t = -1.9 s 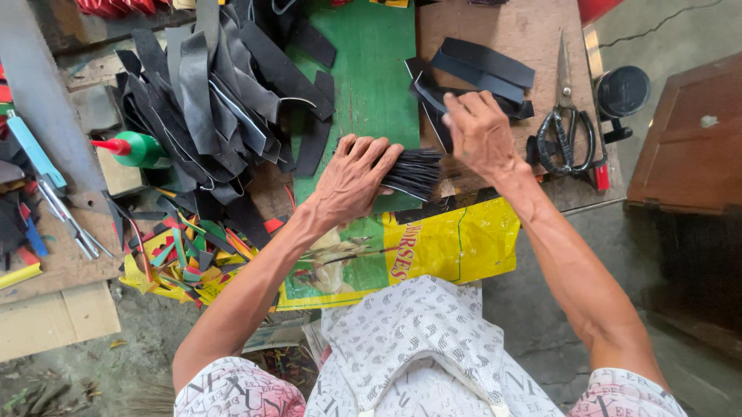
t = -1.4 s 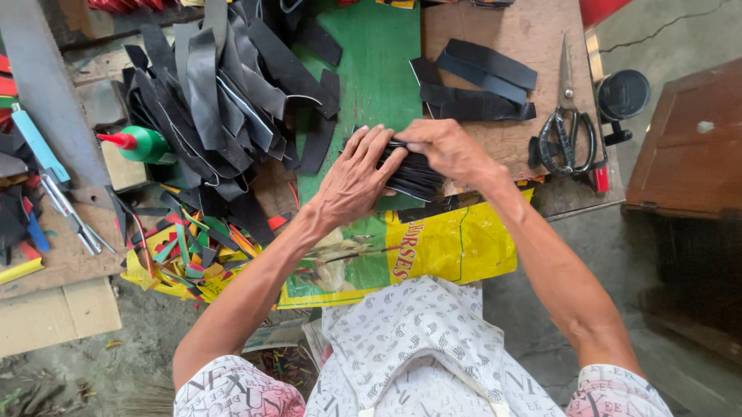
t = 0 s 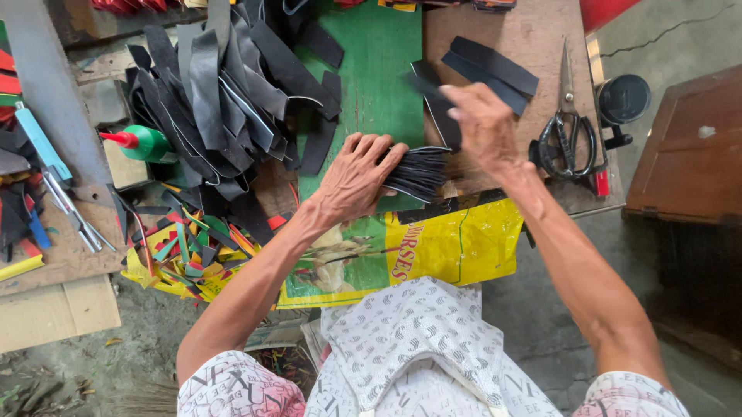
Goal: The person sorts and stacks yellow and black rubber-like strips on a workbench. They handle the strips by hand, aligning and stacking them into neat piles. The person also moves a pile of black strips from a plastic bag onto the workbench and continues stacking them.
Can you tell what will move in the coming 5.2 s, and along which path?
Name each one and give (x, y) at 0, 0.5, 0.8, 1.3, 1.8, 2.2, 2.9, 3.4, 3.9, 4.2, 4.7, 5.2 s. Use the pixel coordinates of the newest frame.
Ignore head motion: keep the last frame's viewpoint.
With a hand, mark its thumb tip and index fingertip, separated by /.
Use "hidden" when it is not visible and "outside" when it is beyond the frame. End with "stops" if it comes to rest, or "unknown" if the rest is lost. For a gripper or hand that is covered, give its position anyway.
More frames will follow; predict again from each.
thick stack of black strips: (405, 171) (407, 171) (411, 172) (414, 174) (406, 171) (403, 175) (503, 67) (504, 32) (494, 29) (489, 38) (490, 42) (490, 48)
black rubber strip: (434, 93) (417, 147) hidden hidden hidden hidden hidden hidden hidden hidden hidden hidden
blue-black rubber strip: (486, 81) (486, 81) (486, 81) (499, 87) hidden hidden hidden hidden hidden hidden hidden hidden
dark rubber strip: (495, 64) (495, 64) (495, 64) (479, 76) (400, 142) hidden hidden hidden hidden hidden hidden hidden
black strip with white edge: (442, 117) (442, 117) (442, 117) (442, 117) (442, 117) (442, 117) (442, 117) (442, 117) (523, 100) (508, 112) (488, 117) (326, 185)
left hand: (387, 195)/(405, 146) (388, 198)/(405, 146) (391, 201)/(409, 143) (392, 202)/(410, 147) (391, 199)/(406, 145) (392, 204)/(393, 136) (471, 99)/(481, 17) (477, 79)/outside (468, 113)/(488, 87) (473, 114)/(480, 108) (461, 109)/(459, 100) (345, 166)/(342, 154)
right hand: (459, 110)/(443, 93) (434, 150)/(414, 127) (467, 107)/(472, 88) (487, 105)/(500, 78) (423, 137)/(401, 133) (408, 213)/(409, 135) (499, 113)/(529, 37) (489, 92)/outside (495, 77)/(540, 2) (496, 80)/(540, 1) (501, 83)/(539, 8) (497, 75)/(532, 9)

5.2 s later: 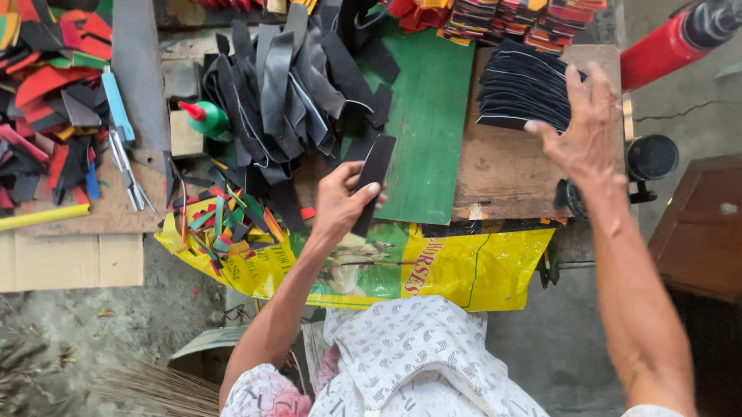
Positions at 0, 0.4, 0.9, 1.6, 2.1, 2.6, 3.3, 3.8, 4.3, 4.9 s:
black strip with white edge: (372, 182) (310, 191) (256, 153) (280, 136) (296, 108) (382, 116) (310, 174) (348, 176) (348, 208) (349, 212)
loose bunch of black strips: (296, 87) (296, 87) (296, 87) (284, 90) (294, 82) (350, 90) (354, 116) stops
black rubber strip: hidden hidden hidden hidden hidden hidden hidden hidden (401, 140) (415, 171)
left hand: (377, 180)/(376, 169) (323, 197)/(324, 185) (274, 150)/(236, 146) (297, 138)/(261, 122) (312, 112)/(284, 104) (401, 117)/(383, 108) (336, 178)/(301, 158) (369, 167)/(368, 165) (360, 203)/(357, 182) (358, 227)/(358, 220)
right hand: (526, 123)/(563, 73) (373, 121)/(375, 102) (295, 88)/(351, 38) (281, 109)/(327, 63) (303, 91)/(318, 58) (389, 94)/(382, 40) (372, 156)/(381, 124) (409, 138)/(421, 86) (419, 161)/(414, 154) (421, 200)/(424, 187)

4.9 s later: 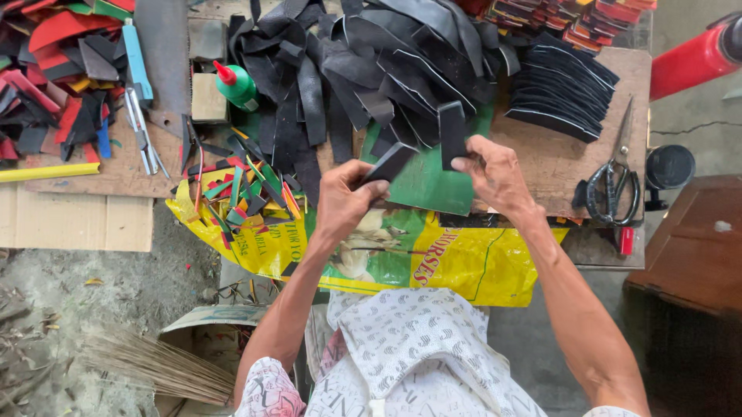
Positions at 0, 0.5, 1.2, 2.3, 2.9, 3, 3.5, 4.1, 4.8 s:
black strip with white edge: (385, 168) (433, 182) hidden hidden hidden hidden hidden hidden hidden
black rubber strip: (452, 136) (444, 171) hidden hidden hidden hidden hidden hidden hidden
black rubber strip: hidden hidden hidden (413, 157) (431, 167) (427, 166) hidden hidden hidden
black rubber strip: hidden hidden hidden (426, 110) (426, 110) (426, 110) (420, 157) hidden hidden
grey-black rubber strip: hidden hidden hidden (376, 58) (376, 58) (376, 58) (376, 58) (372, 64) (362, 79)
left hand: (387, 187)/(387, 180) (424, 177)/(423, 170) (407, 174)/(417, 158) (425, 197)/(452, 188) (408, 179)/(422, 153) (405, 179)/(423, 154) (408, 184)/(419, 168) (409, 186)/(427, 165) (411, 185)/(431, 168)
right hand: (454, 167)/(459, 154) (456, 164)/(448, 152) (446, 175)/(435, 155) (451, 154)/(436, 137) (444, 179)/(435, 160) (444, 172)/(439, 153) (451, 166)/(437, 155) (413, 100)/(411, 74) (456, 160)/(442, 148)

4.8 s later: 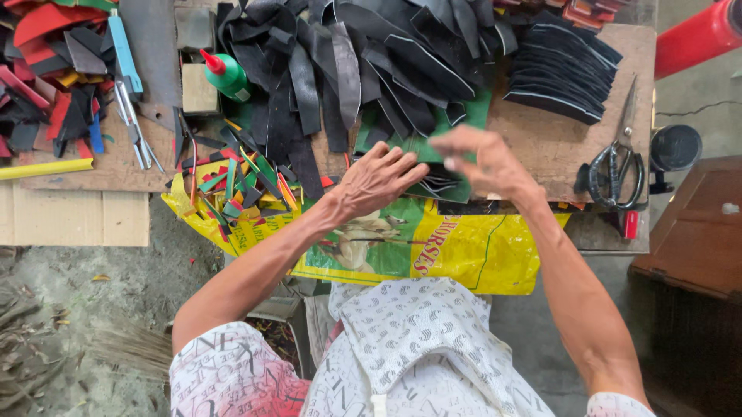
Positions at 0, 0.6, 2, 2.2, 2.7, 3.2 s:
black rubber strip: hidden hidden (397, 100) (397, 100) (399, 95) (411, 146)
right hand: (452, 154)/(437, 143) (430, 114)/(429, 87) (433, 168)/(421, 160) (440, 174)/(435, 154) (421, 132)/(421, 106) (437, 146)/(432, 136)

